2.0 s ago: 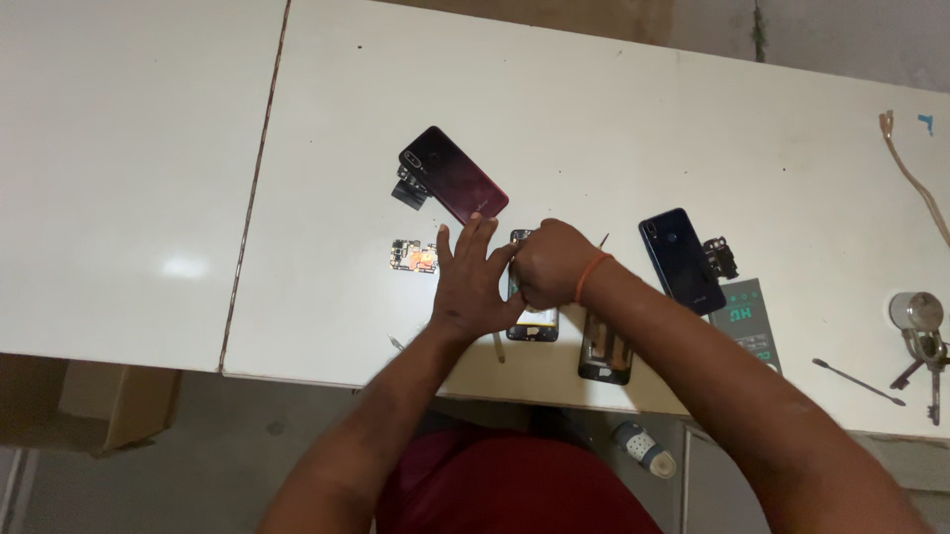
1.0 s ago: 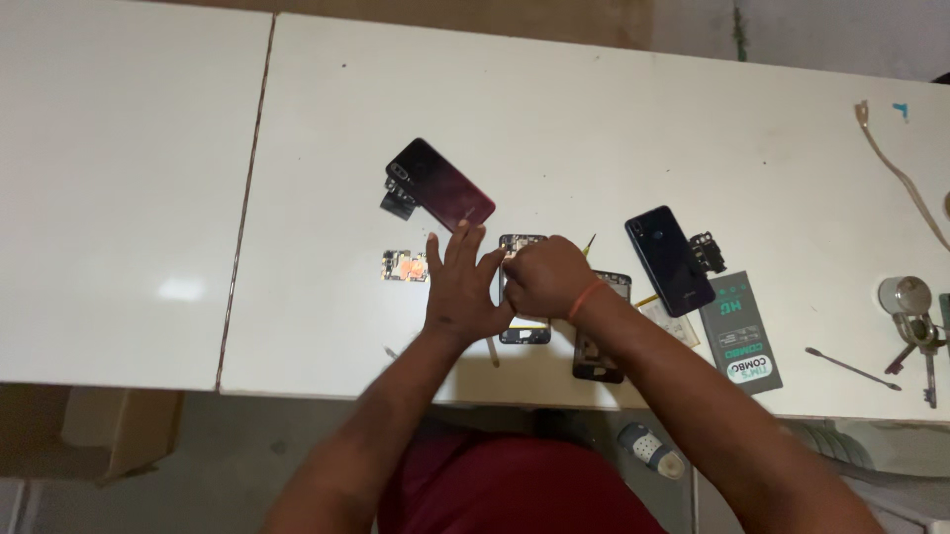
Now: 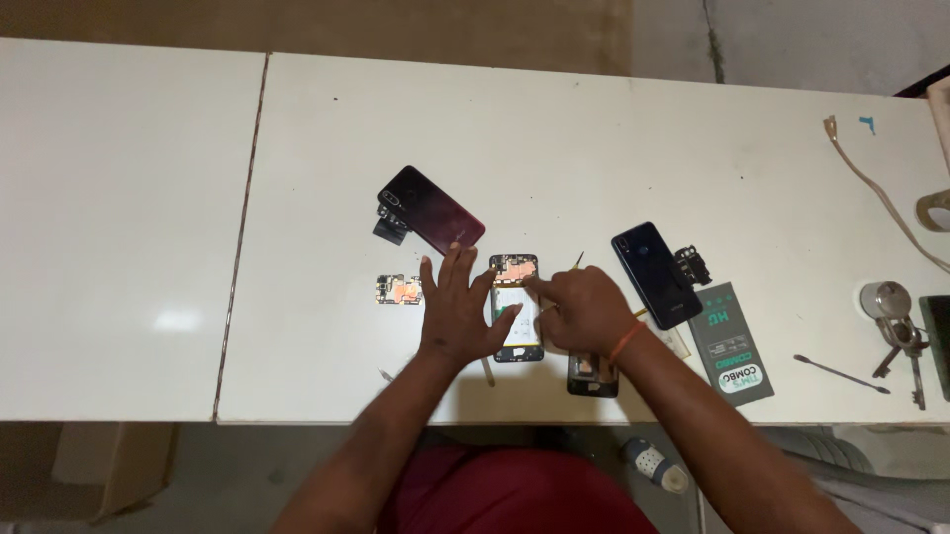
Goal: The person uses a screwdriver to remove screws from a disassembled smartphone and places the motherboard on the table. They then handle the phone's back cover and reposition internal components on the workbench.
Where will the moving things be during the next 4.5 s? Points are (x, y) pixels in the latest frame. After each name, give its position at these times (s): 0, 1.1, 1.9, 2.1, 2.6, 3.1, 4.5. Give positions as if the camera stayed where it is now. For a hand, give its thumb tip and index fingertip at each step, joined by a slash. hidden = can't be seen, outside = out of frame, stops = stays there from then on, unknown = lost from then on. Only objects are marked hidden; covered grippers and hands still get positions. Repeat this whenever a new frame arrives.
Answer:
opened smartphone with exposed battery and motherboard: (517, 309) (517, 309) (516, 309) (514, 306) (519, 304) (533, 304) (538, 300)
left hand: (516, 308)/(490, 271) (517, 307)/(491, 269) (491, 285)/(482, 260) (483, 270)/(480, 255) (502, 248)/(481, 243) (511, 260)/(513, 251) (527, 252)/(522, 241)
right hand: (545, 310)/(528, 286) (543, 299)/(532, 282) (515, 325)/(534, 278) (494, 333)/(534, 284) (507, 337)/(543, 290) (525, 332)/(538, 289) (562, 306)/(544, 302)

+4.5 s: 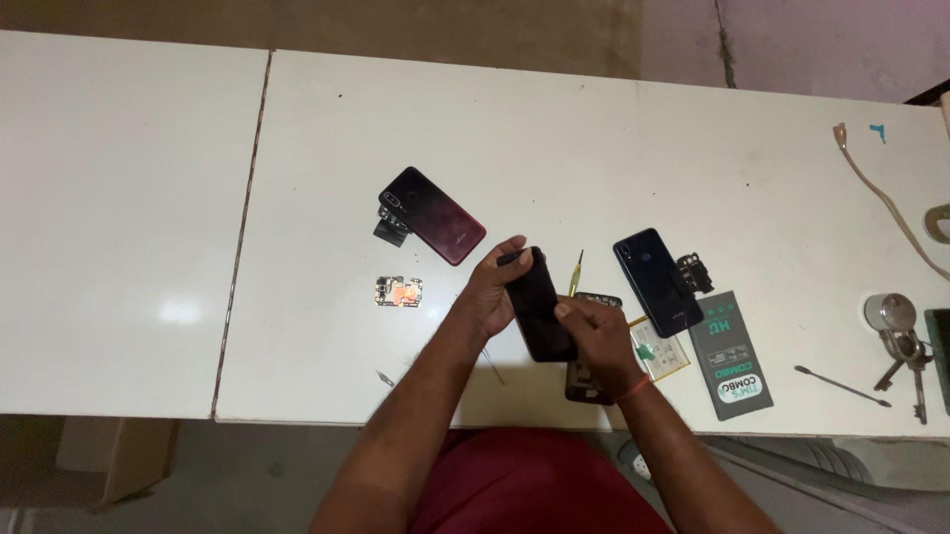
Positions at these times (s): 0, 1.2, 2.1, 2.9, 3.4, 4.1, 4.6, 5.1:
opened smartphone with exposed battery and motherboard: (537, 304) (523, 317) stops

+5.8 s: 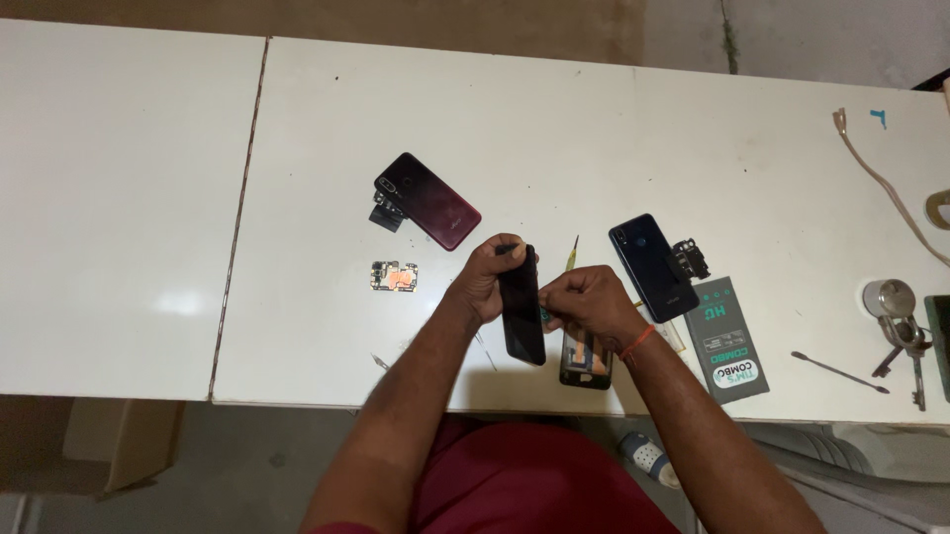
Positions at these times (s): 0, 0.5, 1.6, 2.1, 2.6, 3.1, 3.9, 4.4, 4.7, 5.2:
opened smartphone with exposed battery and motherboard: (521, 304) (523, 304) (521, 307) (522, 307) (539, 293) stops
left hand: (523, 249)/(520, 243) (522, 248)/(520, 242) (523, 252)/(519, 245) (523, 252)/(520, 247) (528, 239)/(532, 236) (515, 230)/(532, 235) stops
right hand: (544, 295)/(542, 301) (546, 296)/(542, 300) (544, 298)/(543, 305) (544, 297)/(541, 306) (564, 291)/(551, 299) (565, 286)/(555, 301) stops

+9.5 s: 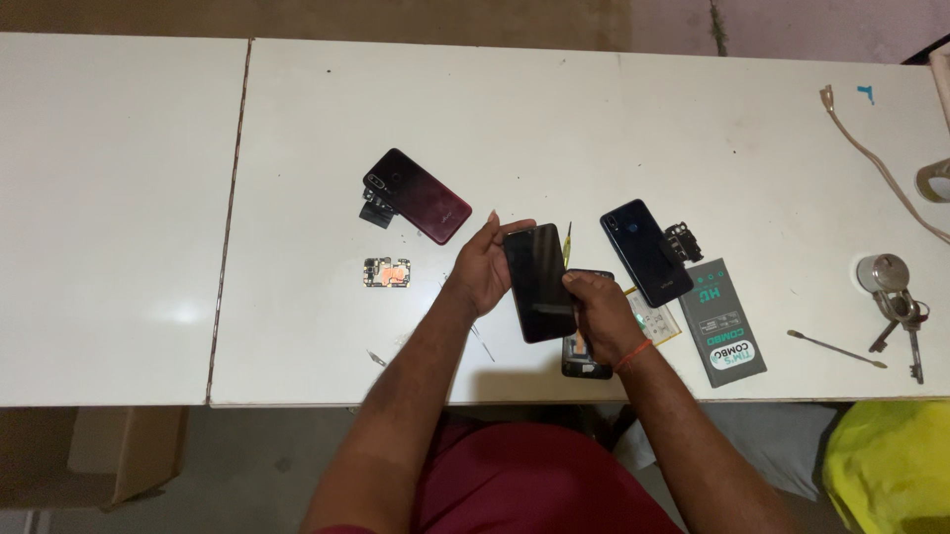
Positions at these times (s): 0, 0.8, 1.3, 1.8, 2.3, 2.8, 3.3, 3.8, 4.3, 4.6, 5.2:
opened smartphone with exposed battery and motherboard: (539, 283) (509, 289) (496, 294) (516, 279) (510, 283) (511, 285) (511, 297) stops
left hand: (491, 213)/(533, 225) (493, 215)/(496, 242) (476, 213)/(503, 236) (476, 221)/(520, 235) (498, 249)/(481, 271) (489, 312)/(491, 288) (491, 295)/(487, 284) (498, 281)/(485, 276) (497, 284)/(485, 263) stops
right hand: (567, 276)/(551, 285) (508, 314)/(517, 296) (485, 348)/(511, 284) (502, 325)/(529, 274) (500, 330)/(532, 274) (500, 325)/(528, 278) (514, 331)/(522, 307) (517, 285)/(514, 269) (512, 280)/(502, 276) stops

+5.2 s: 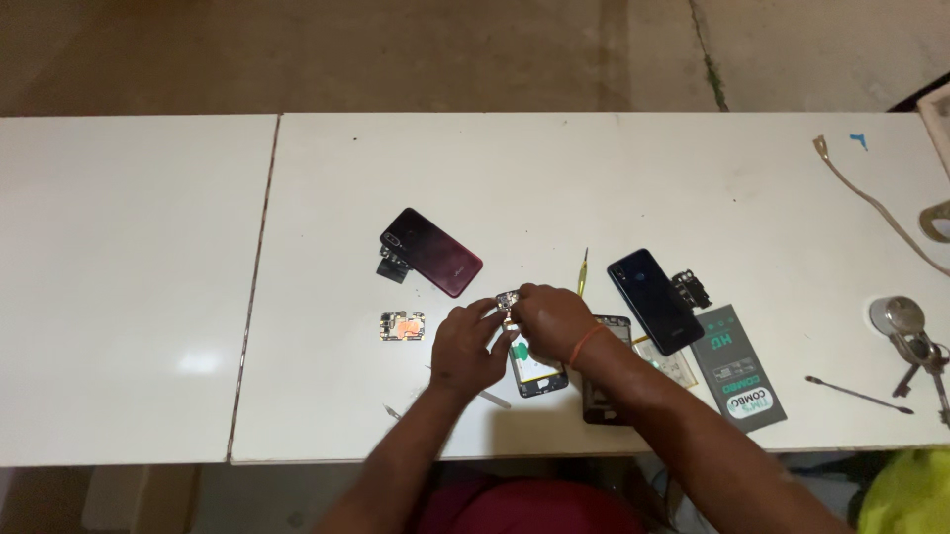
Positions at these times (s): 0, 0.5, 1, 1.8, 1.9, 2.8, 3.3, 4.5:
right hand: (526, 330)/(519, 325) (534, 335)/(526, 321) (532, 330)/(522, 326) (532, 334)/(524, 330) (531, 332)/(523, 327) (532, 334)/(526, 327) (533, 336)/(531, 318) (531, 310)/(512, 317)

